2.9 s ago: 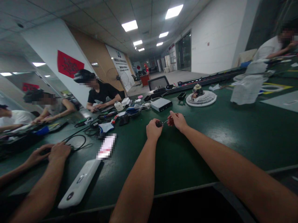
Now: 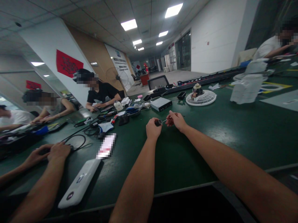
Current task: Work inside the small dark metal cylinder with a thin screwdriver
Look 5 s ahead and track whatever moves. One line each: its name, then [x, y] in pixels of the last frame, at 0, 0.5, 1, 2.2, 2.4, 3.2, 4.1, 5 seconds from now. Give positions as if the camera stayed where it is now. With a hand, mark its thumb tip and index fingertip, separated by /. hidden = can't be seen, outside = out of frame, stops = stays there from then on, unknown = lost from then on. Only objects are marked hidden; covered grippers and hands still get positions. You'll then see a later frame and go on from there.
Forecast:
right hand: [169, 109]/[167, 118] [168, 110]/[167, 118] [168, 110]/[166, 118] [169, 111]/[167, 118] [169, 111]/[167, 117] [168, 112]/[167, 119] [166, 113]/[166, 118] [168, 120]/[169, 118]

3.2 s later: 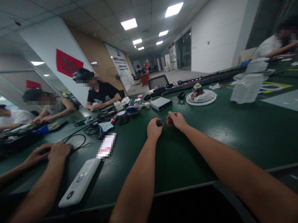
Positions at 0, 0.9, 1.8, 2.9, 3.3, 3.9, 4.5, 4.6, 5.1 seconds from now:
right hand: [168, 112]/[167, 119] [166, 113]/[166, 118] [168, 120]/[169, 117] [165, 123]/[169, 117] [168, 111]/[167, 113] [172, 106]/[168, 115] stops

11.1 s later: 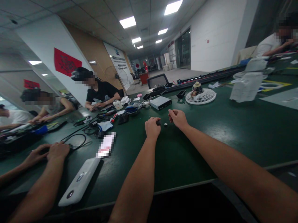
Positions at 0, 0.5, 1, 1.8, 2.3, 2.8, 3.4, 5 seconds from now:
left hand: [157, 124]/[161, 120] [160, 123]/[160, 120] [164, 124]/[164, 119] [163, 123]/[162, 118] stops
right hand: [169, 110]/[169, 116] [167, 125]/[166, 123] [164, 121]/[166, 118] [165, 114]/[165, 116] [169, 108]/[167, 116] stops

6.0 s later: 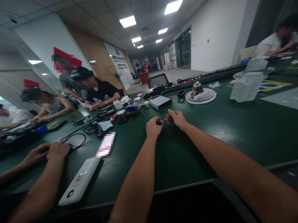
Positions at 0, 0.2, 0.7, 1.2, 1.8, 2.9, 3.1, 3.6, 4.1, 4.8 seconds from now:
thin red-handled screwdriver: [169, 117] [169, 117] [169, 118] [169, 118] [175, 114] [169, 114] [170, 115] [169, 116] stops
right hand: [167, 109]/[167, 117] [166, 109]/[166, 117] [166, 110]/[166, 118] [166, 111]/[166, 119] [173, 114]/[172, 114] [164, 120]/[166, 117] [164, 121]/[167, 118] [165, 120]/[166, 119] [164, 120]/[166, 119] [167, 109]/[167, 118]

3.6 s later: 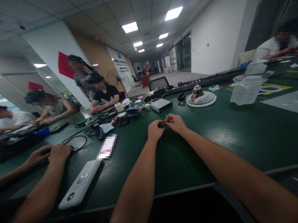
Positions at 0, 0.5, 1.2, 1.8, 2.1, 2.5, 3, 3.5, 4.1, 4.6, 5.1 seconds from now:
right hand: [166, 123]/[166, 122] [165, 122]/[166, 122] [168, 112]/[167, 121] stops

